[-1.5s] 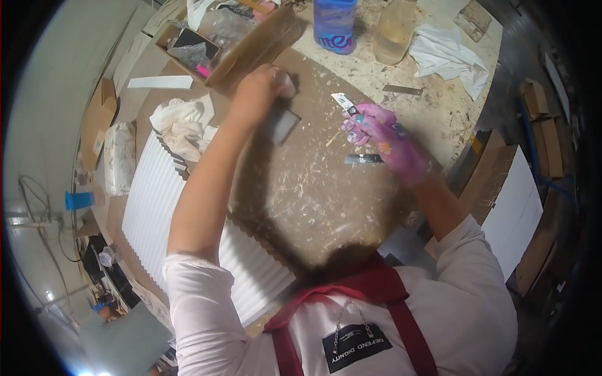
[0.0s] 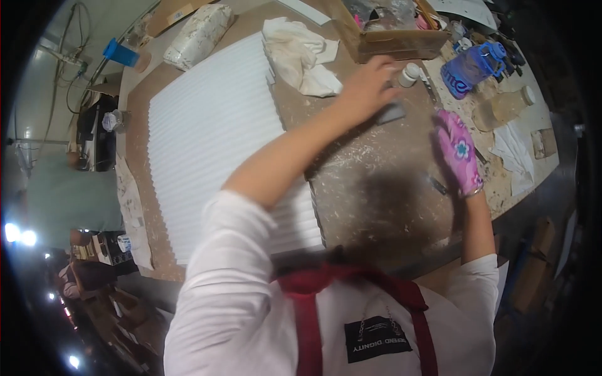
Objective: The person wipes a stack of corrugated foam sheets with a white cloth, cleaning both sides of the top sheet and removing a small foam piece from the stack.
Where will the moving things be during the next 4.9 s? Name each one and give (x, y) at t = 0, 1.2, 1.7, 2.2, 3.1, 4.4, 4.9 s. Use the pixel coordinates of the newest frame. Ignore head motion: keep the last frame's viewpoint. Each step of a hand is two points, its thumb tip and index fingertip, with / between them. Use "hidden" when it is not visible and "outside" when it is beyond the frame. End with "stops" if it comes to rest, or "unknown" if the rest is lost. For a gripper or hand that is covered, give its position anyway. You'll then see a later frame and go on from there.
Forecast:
white-coated rectangular applicator block: hidden (134, 212) (131, 212) (133, 230) (139, 230) (115, 234) (120, 234)
thin white-coated spatula: hidden (127, 226) (127, 227) (128, 223) (127, 224) (116, 234) (123, 233)
left hand: (398, 92)/(398, 68) (120, 231)/(119, 227) (128, 231)/(125, 225) (128, 224)/(127, 221) (127, 226)/(127, 221) (112, 232)/(114, 238) (122, 239)/(125, 244)
right hand: (441, 130)/(441, 117) (148, 209)/(140, 195) (139, 213)/(142, 206) (141, 225)/(144, 226) (150, 233)/(148, 229) (125, 232)/(124, 224) (125, 225)/(128, 229)

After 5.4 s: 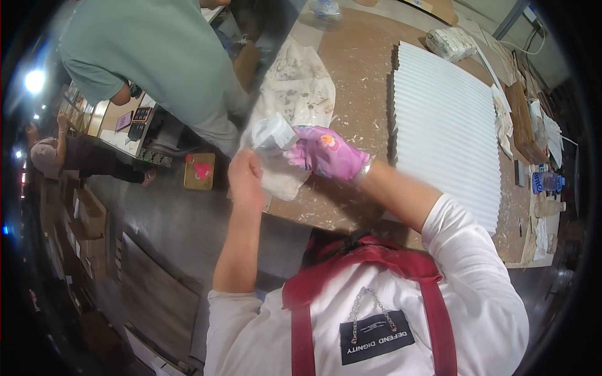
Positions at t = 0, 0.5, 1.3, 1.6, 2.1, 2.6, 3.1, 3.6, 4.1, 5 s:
white-coated rectangular applicator block: (279, 132) (279, 128) (284, 133) (278, 122) (278, 129) (252, 114) (266, 114) (262, 101) (265, 107) (259, 105)
thin white-coated spatula: (261, 140) (273, 142) (256, 132) (253, 136) (257, 133) (256, 132) (255, 130) (260, 132) (261, 126) (265, 128)
left hand: (246, 147)/(248, 159) (252, 149)/(254, 161) (237, 143)/(242, 155) (239, 139)/(240, 150) (249, 133)/(245, 138) (251, 132)/(245, 141) (246, 131)/(242, 137) (251, 130)/(246, 136) (252, 125)/(246, 131) (256, 126)/(251, 131)
right hand: (301, 129)/(285, 134) (296, 127)/(285, 133) (300, 129)/(290, 137) (296, 117)/(285, 124) (291, 119)/(292, 132) (264, 122)/(264, 106) (281, 113)/(278, 119) (279, 101)/(271, 104) (279, 115)/(275, 109) (270, 111)/(269, 104)

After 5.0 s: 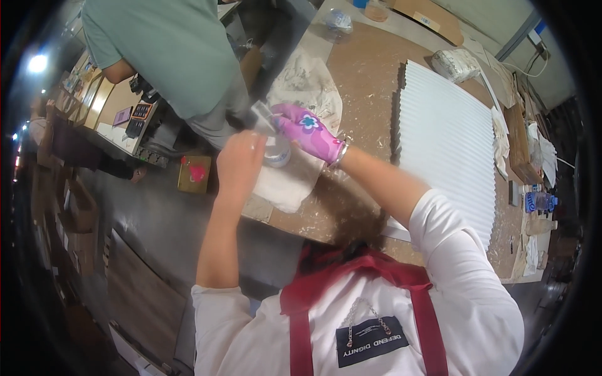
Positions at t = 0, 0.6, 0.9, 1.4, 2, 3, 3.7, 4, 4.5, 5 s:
white-coated rectangular applicator block: (264, 117) (396, 135) (443, 162) (405, 200) (442, 196) (473, 229) (456, 226) (500, 236) (478, 210) (427, 194)
left hand: (261, 138)/(255, 143) (263, 143)/(253, 140) (335, 186)/(334, 181) (378, 237)/(379, 197) (375, 235)/(377, 200) (372, 232)/(373, 197) (356, 226)/(358, 191) (359, 226)/(358, 192) (359, 228)/(357, 192) (369, 228)/(366, 194)
right hand: (276, 124)/(274, 116) (413, 142)/(386, 141) (456, 169)/(440, 165) (406, 221)/(414, 198) (447, 205)/(449, 186) (470, 241)/(478, 228) (456, 237)/(457, 226) (500, 243)/(503, 240) (479, 215)/(478, 215) (436, 202)/(434, 194)

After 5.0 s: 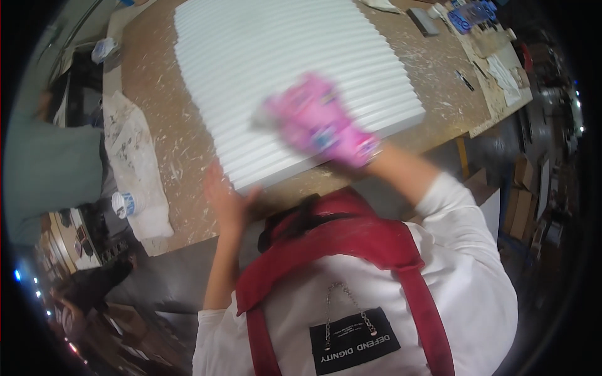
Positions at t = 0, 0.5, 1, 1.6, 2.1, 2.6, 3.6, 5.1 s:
white-coated rectangular applicator block: (263, 117) (222, 126) (200, 122) (290, 84) (404, 39) (220, 78) (179, 105) (360, 40)
left hand: (253, 185)/(218, 162) (265, 185)/(223, 161) (267, 187)/(227, 159) (253, 193)/(214, 166) (252, 190)/(216, 167) (267, 189)/(226, 162) (268, 188)/(225, 163) (256, 193)/(216, 170)
right hand: (280, 116)/(276, 107) (238, 125)/(229, 120) (219, 124)/(211, 120) (299, 94)/(303, 93) (407, 49)/(412, 42) (238, 82)/(228, 72) (195, 107)/(190, 107) (372, 51)/(370, 40)

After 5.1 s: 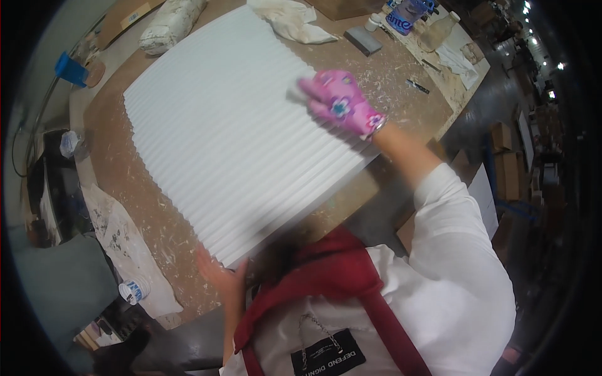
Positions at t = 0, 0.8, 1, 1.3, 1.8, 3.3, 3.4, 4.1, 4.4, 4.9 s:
white-coated rectangular applicator block: (302, 89) (318, 51) (278, 78) (195, 120) (163, 184) (144, 153) (144, 147) (141, 164) (138, 163) (223, 71)
left hand: (245, 257)/(203, 246) (254, 256)/(207, 241) (249, 257)/(207, 245) (252, 255)/(207, 241) (255, 254)/(209, 241) (259, 252)/(212, 238) stops
right hand: (316, 97)/(311, 86) (327, 58)/(323, 43) (297, 85)/(287, 72) (214, 125)/(199, 113) (183, 181)/(174, 177) (159, 162)/(153, 161) (159, 155)/(154, 152) (157, 151)/(146, 154) (152, 153)/(143, 156) (221, 86)/(215, 85)

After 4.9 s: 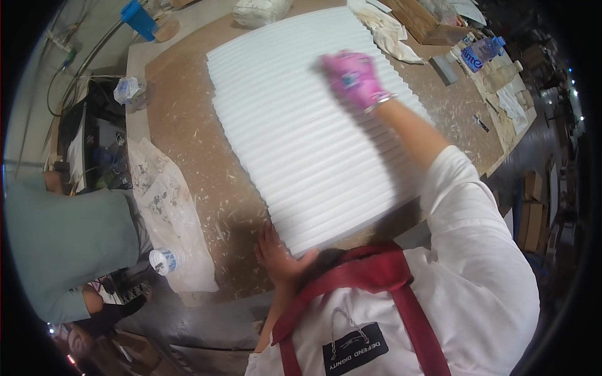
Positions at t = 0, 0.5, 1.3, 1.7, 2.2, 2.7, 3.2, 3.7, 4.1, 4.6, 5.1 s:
white-coated rectangular applicator block: (323, 65) (371, 59) (300, 104) (238, 158) (369, 62) (383, 55) (286, 92) (399, 35) (397, 36) (363, 31) (240, 77)
left hand: (312, 250)/(272, 226) (303, 250)/(265, 231) (308, 253)/(265, 232) (200, 172)/(194, 161) (196, 127)/(182, 122) (197, 129)/(185, 124) (199, 129)/(185, 125) (199, 128)/(187, 122) (200, 129)/(194, 121) (203, 135)/(204, 116) (212, 129)/(209, 118)
right hand: (318, 79)/(311, 76) (372, 72)/(370, 64) (314, 110)/(307, 107) (262, 156)/(255, 150) (385, 71)/(383, 61) (397, 63)/(392, 52) (298, 92)/(297, 92) (395, 38)/(396, 29) (404, 36)/(403, 40) (361, 31)/(358, 24) (247, 91)/(234, 85)

